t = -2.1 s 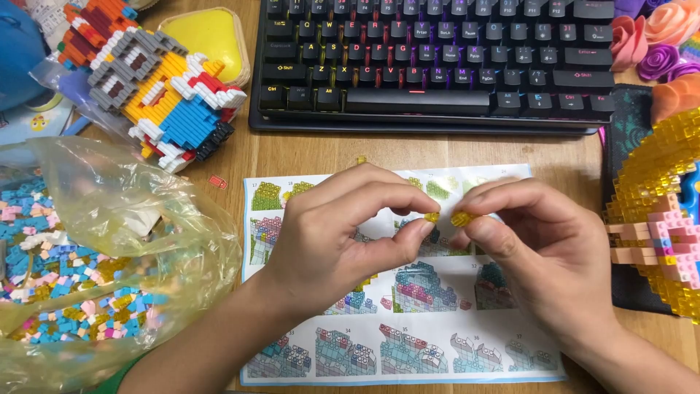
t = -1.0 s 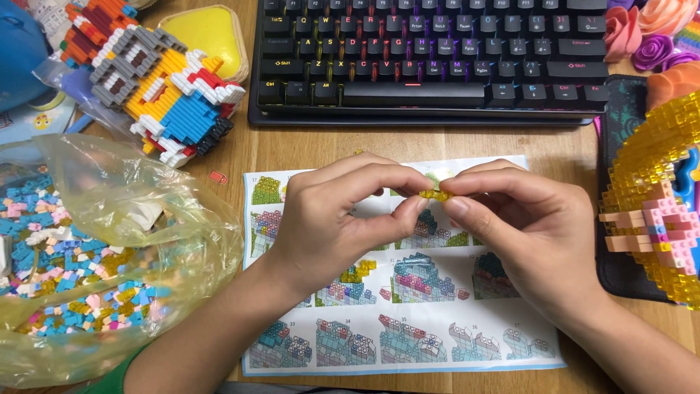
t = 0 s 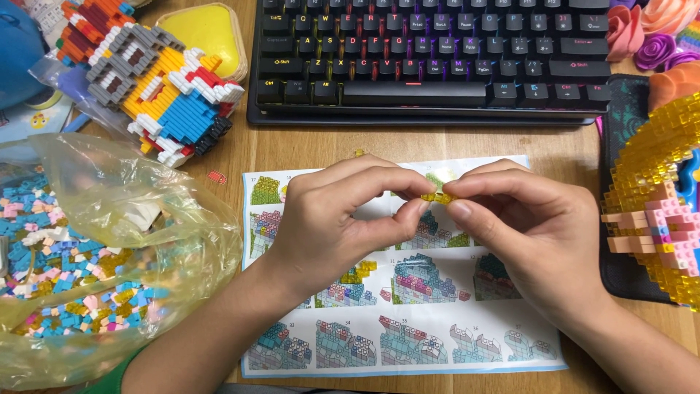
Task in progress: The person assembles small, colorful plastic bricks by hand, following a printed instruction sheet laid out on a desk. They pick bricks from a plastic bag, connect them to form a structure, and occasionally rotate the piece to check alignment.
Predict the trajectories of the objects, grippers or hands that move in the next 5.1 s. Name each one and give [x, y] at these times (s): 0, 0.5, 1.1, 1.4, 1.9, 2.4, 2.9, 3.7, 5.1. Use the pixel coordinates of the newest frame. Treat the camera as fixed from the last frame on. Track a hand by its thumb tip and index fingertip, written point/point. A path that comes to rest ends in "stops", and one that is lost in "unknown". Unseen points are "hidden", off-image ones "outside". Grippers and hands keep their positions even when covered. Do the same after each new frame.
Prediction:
translucent yellow brick strip: [440, 198] [439, 199] [437, 202] [437, 210] [438, 205] [437, 208] [436, 212] [434, 216] [420, 221]
left hand: [425, 205]/[427, 189] [422, 205]/[427, 191] [423, 207]/[427, 193] [424, 213]/[427, 200] [424, 211]/[431, 196] [425, 214]/[433, 198] [422, 215]/[432, 203] [422, 219]/[425, 192] [402, 204]/[417, 198]
right hand: [453, 209]/[449, 192] [453, 210]/[450, 193] [450, 214]/[446, 197] [450, 221]/[448, 213] [448, 220]/[452, 208] [450, 223]/[454, 214] [449, 224]/[452, 219] [441, 231]/[444, 226] [432, 235]/[425, 210]

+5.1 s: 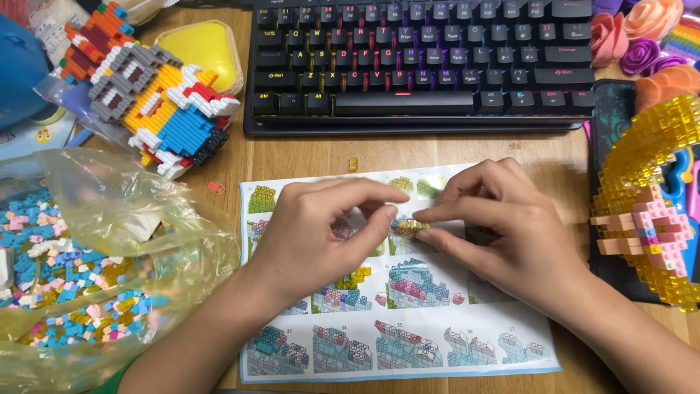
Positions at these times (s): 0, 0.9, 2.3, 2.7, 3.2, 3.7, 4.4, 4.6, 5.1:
translucent yellow brick strip: [411, 227] [408, 236] [415, 233] [410, 231] [402, 238] [381, 222] [386, 240] stops
left hand: [392, 211]/[406, 204] [403, 245]/[380, 242] [397, 228]/[390, 226] [409, 234]/[399, 220] [393, 251]/[385, 235] [377, 235]/[367, 221] [293, 187]/[301, 173] [248, 203]/[250, 189] [265, 220]/[256, 186]
right hand: [423, 240]/[416, 216] [416, 244]/[418, 232] [432, 240]/[416, 216] [430, 235]/[413, 230] [483, 176]/[451, 174] [442, 223]/[438, 180] [425, 232]/[413, 206] [402, 229]/[391, 204] [281, 260]/[260, 199]

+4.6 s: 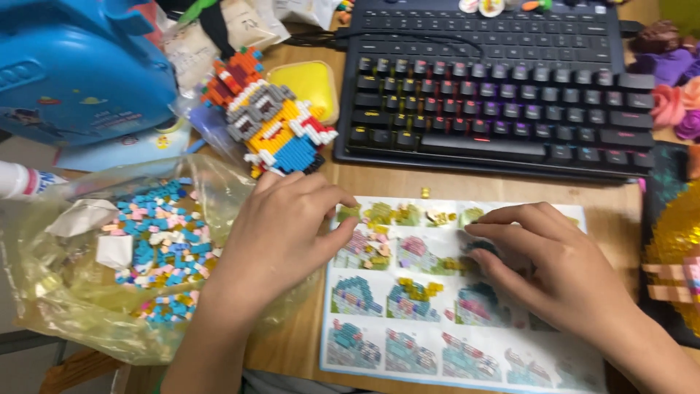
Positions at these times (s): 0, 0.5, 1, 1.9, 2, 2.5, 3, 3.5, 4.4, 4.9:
left hand: [351, 222]/[349, 209] [351, 236]/[343, 204] [344, 226]/[337, 204] [380, 228]/[377, 224] [380, 228]/[376, 225] [379, 226]/[382, 217] [413, 254]/[398, 257] [354, 225]/[348, 192] [361, 241]/[350, 214] [364, 240]/[352, 212]
right hand: [480, 258]/[468, 235] [375, 273]/[361, 219] [458, 214]/[440, 199] [445, 233]/[430, 224] [445, 233]/[430, 223] [439, 236]/[426, 226] [421, 267]/[406, 256] [468, 296]/[457, 278] [468, 294]/[466, 281] [464, 292]/[460, 276]

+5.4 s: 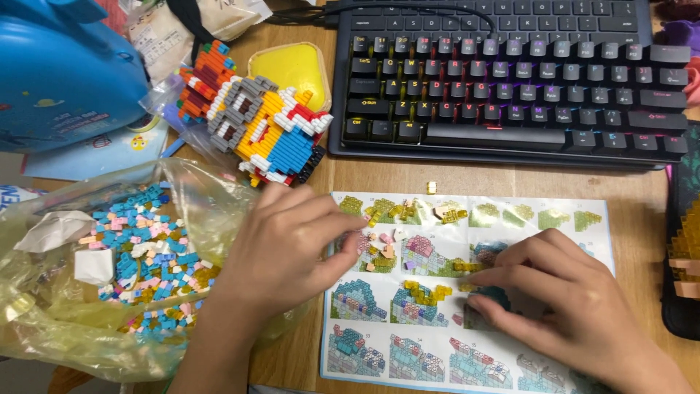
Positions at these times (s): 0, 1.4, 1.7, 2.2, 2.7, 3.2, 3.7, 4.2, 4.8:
stepped translucent yellow brick assembly: [427, 292] [416, 292] [416, 293] [414, 294] [414, 295] [416, 295] [425, 273] [426, 275] [419, 268]
left hand: [359, 235]/[363, 228] [405, 300]/[400, 266] [410, 308]/[400, 272] [411, 307]/[398, 273] [410, 308]/[400, 272] [411, 311]/[399, 272] [418, 281]/[406, 269] [417, 279]/[408, 270] [408, 269]/[396, 267]
right hand: [474, 306]/[467, 283] [433, 306]/[451, 265] [437, 306]/[459, 260] [440, 304]/[456, 256] [439, 303]/[451, 262] [441, 306]/[416, 272] [428, 287]/[426, 272] [437, 289]/[427, 270] [428, 283]/[431, 261]

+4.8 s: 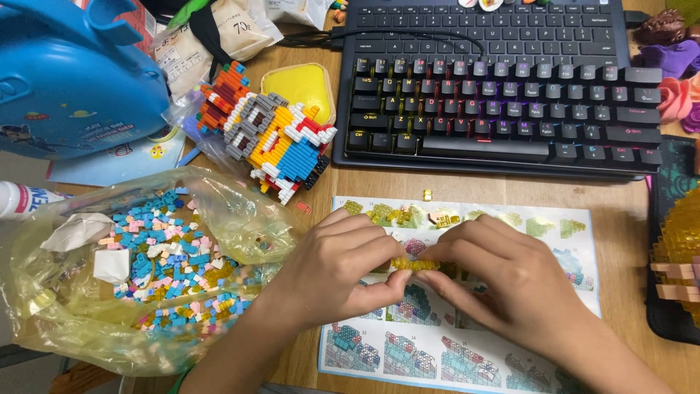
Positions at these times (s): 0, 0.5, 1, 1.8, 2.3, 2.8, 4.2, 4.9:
stepped translucent yellow brick assembly: [415, 264] [378, 233] [401, 239] [406, 249] [418, 256] [403, 236] [360, 222] [360, 220]
translucent yellow brick cluster: hidden [436, 260] [451, 180] stops
left hand: [406, 265]/[394, 263] [385, 241]/[371, 235] [401, 250]/[400, 235] [414, 257]/[401, 247] [428, 263]/[409, 260] [414, 250]/[404, 249] [360, 231]/[344, 238] [440, 291]/[438, 280]
right hand: [423, 278]/[426, 258] [436, 274]/[430, 265] [419, 256]/[414, 240] [416, 258]/[421, 244] [425, 262]/[435, 251] [430, 261]/[430, 246] [496, 311]/[494, 286] [485, 306]/[488, 296]

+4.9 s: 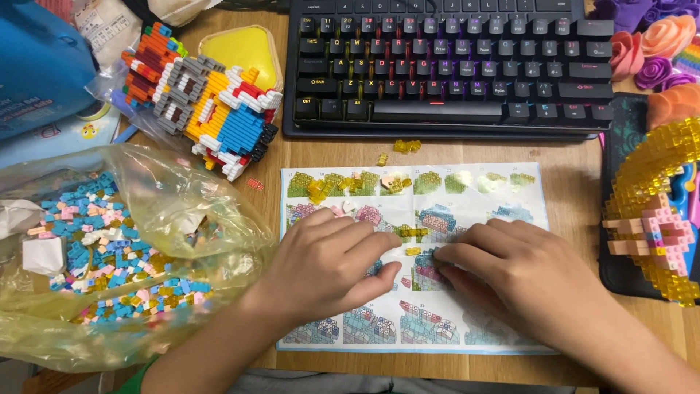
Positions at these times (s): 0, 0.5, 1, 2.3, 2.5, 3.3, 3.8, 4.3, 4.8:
tiny translucent yellow brick: hidden hidden [425, 258] [422, 245] [420, 245] [418, 250] [418, 250] [418, 250] hidden
left hand: [394, 258]/[392, 246] [401, 255]/[399, 246] [402, 257]/[398, 250] [403, 253]/[400, 252] [402, 252]/[401, 253] [409, 260]/[402, 249] [174, 343]/[179, 319] [45, 336]/[26, 323] [75, 285]/[69, 262]
right hand: [440, 271]/[443, 260] [427, 269]/[432, 258] [430, 272]/[424, 251] [428, 256]/[427, 239] [428, 252]/[425, 240] [447, 243]/[439, 232] [477, 276]/[471, 237] [117, 339]/[99, 326] [107, 268]/[105, 252]

